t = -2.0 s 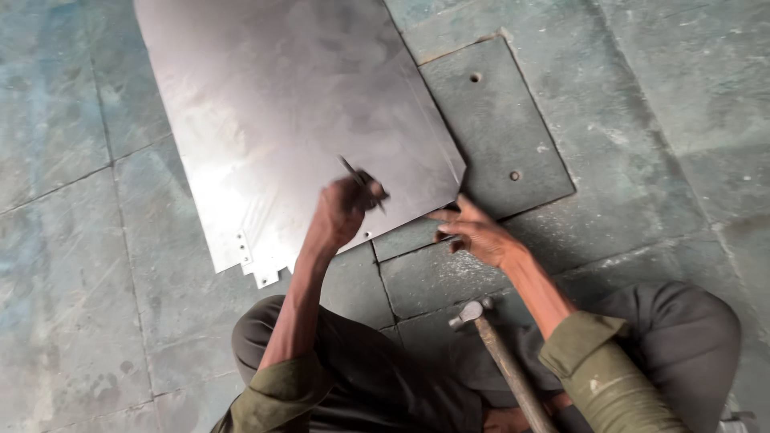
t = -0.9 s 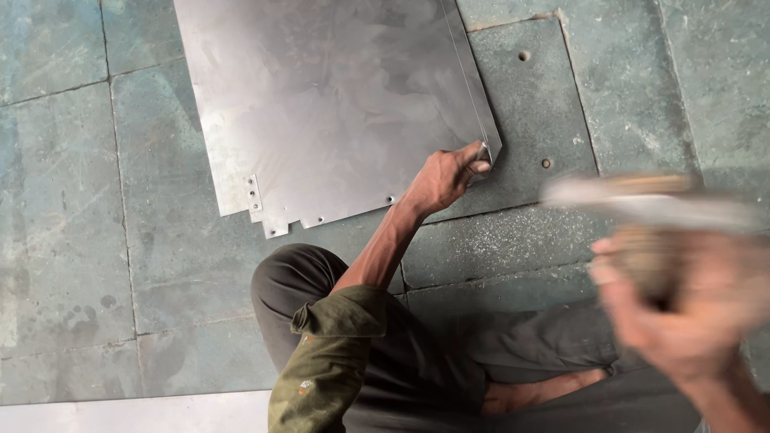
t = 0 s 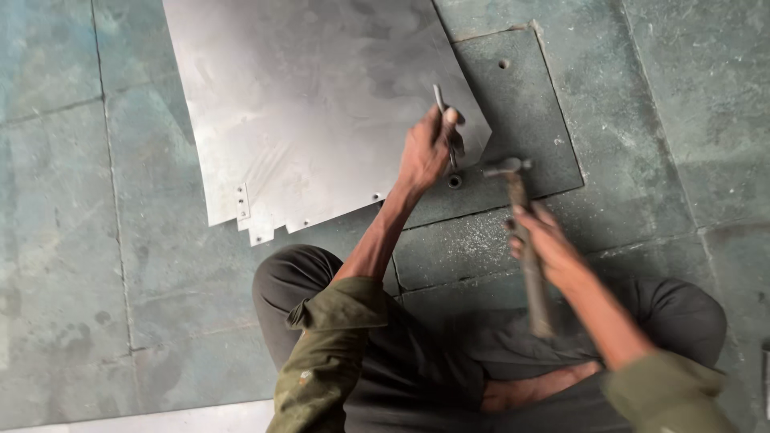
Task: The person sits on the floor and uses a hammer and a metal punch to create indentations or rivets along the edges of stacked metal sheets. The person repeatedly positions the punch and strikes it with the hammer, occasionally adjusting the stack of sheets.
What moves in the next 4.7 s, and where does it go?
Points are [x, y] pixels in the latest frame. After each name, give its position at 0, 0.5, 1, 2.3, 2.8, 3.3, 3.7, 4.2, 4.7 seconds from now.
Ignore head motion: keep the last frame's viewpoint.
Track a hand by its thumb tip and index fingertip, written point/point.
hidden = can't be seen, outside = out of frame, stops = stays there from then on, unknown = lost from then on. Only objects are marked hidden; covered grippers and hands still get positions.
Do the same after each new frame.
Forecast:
ball-peen hammer with wooden handle: [526, 235] [521, 206] [493, 193] hidden hidden hidden [540, 202] [541, 186] [540, 183]
slim metal punch: [445, 123] [385, 160] [390, 156] [414, 171] [415, 186] [417, 203] [418, 219] [415, 217] [378, 219]
metal sheet with notched corners: [325, 102] [315, 107] [319, 126] [314, 130] [359, 125] [412, 120] [405, 111] [404, 127] [405, 140]
left hand: [456, 114]/[457, 128] [427, 154]/[408, 140] [419, 170]/[404, 153] [434, 205]/[438, 195] unknown
right hand: [513, 207]/[510, 204] [520, 229]/[527, 187] [496, 210]/[482, 176] unknown

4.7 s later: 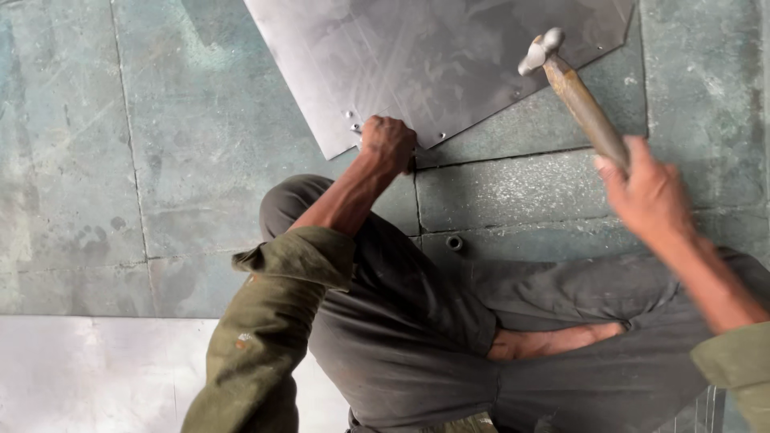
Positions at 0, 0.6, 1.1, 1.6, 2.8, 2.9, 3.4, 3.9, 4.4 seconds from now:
ball-peen hammer with wooden handle: [587, 115] [595, 120] [575, 134] [556, 144] [507, 168] [504, 172] [499, 171] [525, 293] [525, 293]
slim metal punch: [387, 149] [427, 147] [436, 153] [440, 158] [410, 100] [413, 111] [409, 110] [336, 72] [312, 68]
metal sheet with notched corners: [427, 54] [421, 42] [436, 46] [434, 53] [457, 47] [457, 50] [454, 44] [444, 2] outside
left hand: [408, 161]/[398, 153] [440, 146]/[449, 137] [441, 162]/[467, 129] [443, 160]/[470, 132] [429, 126]/[418, 108] [431, 125]/[419, 110] [420, 118]/[411, 115] [354, 70]/[332, 77] [332, 51]/[335, 69]
right hand: [598, 169]/[618, 154] [604, 183]/[615, 170] [585, 190]/[599, 172] [575, 194]/[591, 182] [539, 207]/[553, 186] [541, 218]/[552, 198] [531, 206]/[545, 188] [548, 275]/[548, 283] [555, 230]/[545, 227]

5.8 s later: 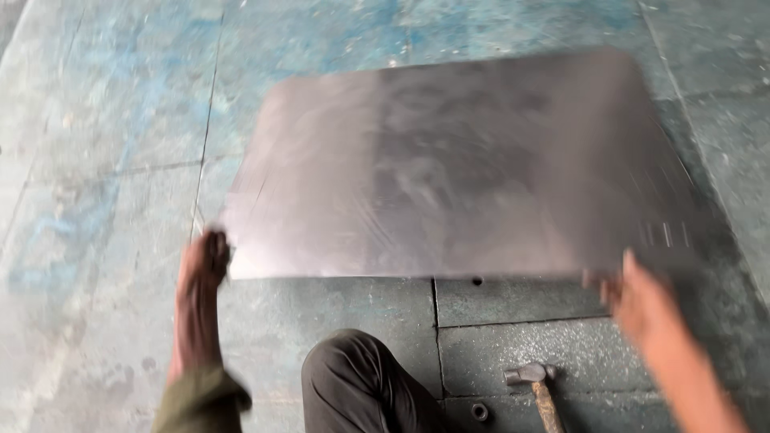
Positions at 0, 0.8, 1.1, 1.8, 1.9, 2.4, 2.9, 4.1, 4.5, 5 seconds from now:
ball-peen hammer with wooden handle: [543, 403] [541, 425] [609, 386] [599, 322] [601, 318] [588, 313] [592, 321] [639, 301] [662, 312] [638, 303]
slim metal punch: [207, 235] [491, 280] [478, 308] [472, 318] [471, 313] [475, 320] [477, 311] [501, 324] stops
metal sheet with notched corners: [451, 174] [484, 149] [495, 188] [480, 217] [478, 216] [485, 224] [484, 226] [471, 221] stops
left hand: [216, 230]/[222, 237] [503, 281]/[509, 290] [508, 316]/[485, 316] [489, 328]/[479, 328] [488, 327]/[481, 327] [486, 324]/[483, 329] [489, 322]/[485, 325] [512, 327]/[502, 338] stops
right hand: [631, 255]/[611, 253] [526, 408]/[545, 365] [594, 391]/[620, 345] [600, 337]/[593, 303] [601, 341]/[594, 305] [587, 332]/[577, 301] [597, 343]/[592, 315] [647, 318]/[640, 296] [672, 327]/[671, 304] [642, 322]/[637, 298]

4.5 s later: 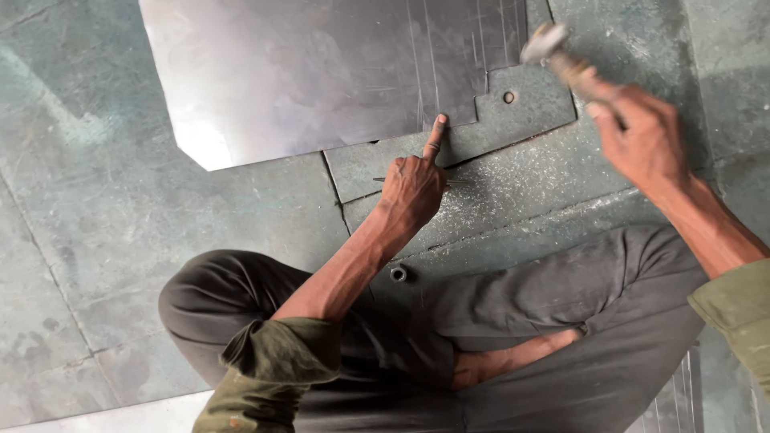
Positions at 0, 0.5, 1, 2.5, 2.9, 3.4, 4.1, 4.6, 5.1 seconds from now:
ball-peen hammer with wooden handle: [590, 89] [559, 91] [557, 146] [537, 263] [525, 164] [477, 156] [510, 284] stops
slim metal punch: [411, 180] [416, 178] [423, 179] [328, 97] [358, 121] [357, 72] [360, 104] [347, 120] [365, 94]
metal sheet with notched corners: [331, 66] [333, 69] [337, 76] [454, 15] [449, 57] [463, 60] [460, 30] [444, 58] [431, 67]
left hand: [429, 175]/[422, 193] [430, 177]/[426, 194] [438, 176]/[427, 187] [346, 110]/[351, 115] [363, 124]/[356, 125] [363, 84]/[360, 90] [381, 99]/[382, 105] [363, 129]/[356, 140] [376, 114]/[374, 120]
right hand: [601, 105]/[598, 75] [565, 114]/[555, 85] [560, 162]/[544, 132] [514, 253]/[524, 211] [526, 187]/[520, 143] [469, 168]/[446, 147] [415, 232]/[422, 210] [455, 121]/[455, 131] [451, 121]/[447, 132]

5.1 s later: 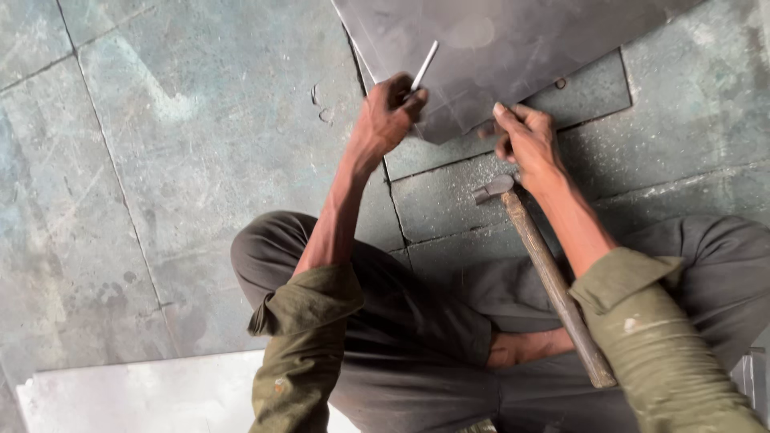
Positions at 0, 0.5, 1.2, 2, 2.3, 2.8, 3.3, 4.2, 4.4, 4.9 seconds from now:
ball-peen hammer with wooden handle: [549, 277] [569, 276] [762, 130] [545, 299] [545, 299] [545, 299] [570, 293] [594, 261] [552, 292] [552, 292]
slim metal punch: [416, 82] [448, 73] [500, 89] [309, 15] [395, 41] [440, 88] [454, 84] [485, 84] [468, 105] [402, 38]
metal sheet with notched corners: [493, 48] [510, 26] [510, 26] [504, 5] [471, 26] [470, 39] [449, 33] [449, 33] [449, 33] [424, 46]
left hand: [425, 101]/[422, 108] [452, 70]/[466, 68] [491, 113]/[493, 98] [320, 8]/[332, 19] [401, 29]/[409, 28] [444, 73]/[459, 76] [459, 87]/[474, 74] [488, 117]/[495, 111] [461, 107]/[476, 88] [405, 18]/[418, 28]
right hand: [499, 111]/[493, 123] [536, 250]/[548, 204] [605, 153]/[594, 98] [580, 53]/[580, 69] [512, 115]/[508, 133] [509, 120]/[502, 141] [533, 269]/[550, 218] [558, 233]/[570, 226] [588, 138]/[573, 156] [540, 128]/[530, 138]

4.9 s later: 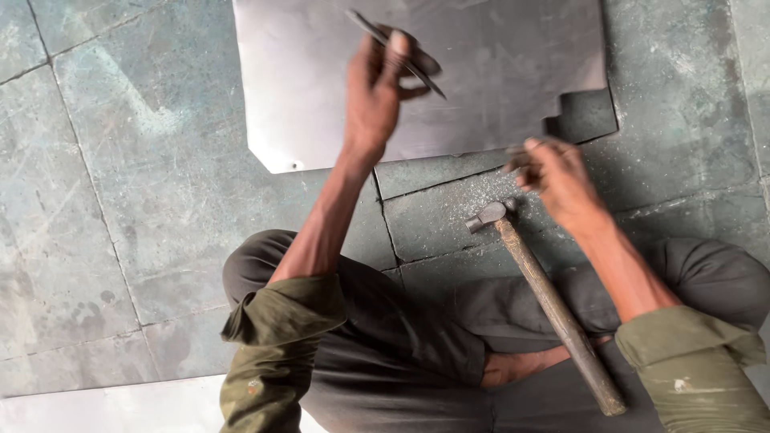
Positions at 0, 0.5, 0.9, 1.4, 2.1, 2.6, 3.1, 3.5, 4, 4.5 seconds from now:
ball-peen hammer with wooden handle: [551, 304] [551, 304] [589, 260] [688, 107] [540, 299] [540, 299] [552, 309] [718, 193] [625, 202] [548, 209]
slim metal punch: [398, 55] [439, 96] [441, 91] [484, 127] [399, 47] [431, 75] [452, 93] [491, 127] [475, 117] [421, 96]
metal sheet with notched corners: [421, 66] [393, 72] [393, 72] [393, 72] [398, 40] [370, 49] [360, 48] stops
left hand: [401, 36]/[414, 45] [441, 76]/[459, 79] [441, 79]/[461, 77] [498, 138]/[495, 123] [410, 46]/[420, 48] [433, 59]/[443, 68] [462, 85]/[470, 81] [495, 139]/[492, 131] [489, 125]/[488, 120] [455, 108]/[458, 88]
right hand: [535, 141]/[525, 151] [522, 167]/[526, 165] [559, 259]/[580, 230] [642, 178]/[666, 131] [557, 103]/[548, 117] [483, 123]/[479, 135] [505, 283]/[509, 243] [614, 219]/[619, 198] [604, 230]/[622, 199] [549, 193]/[539, 196]

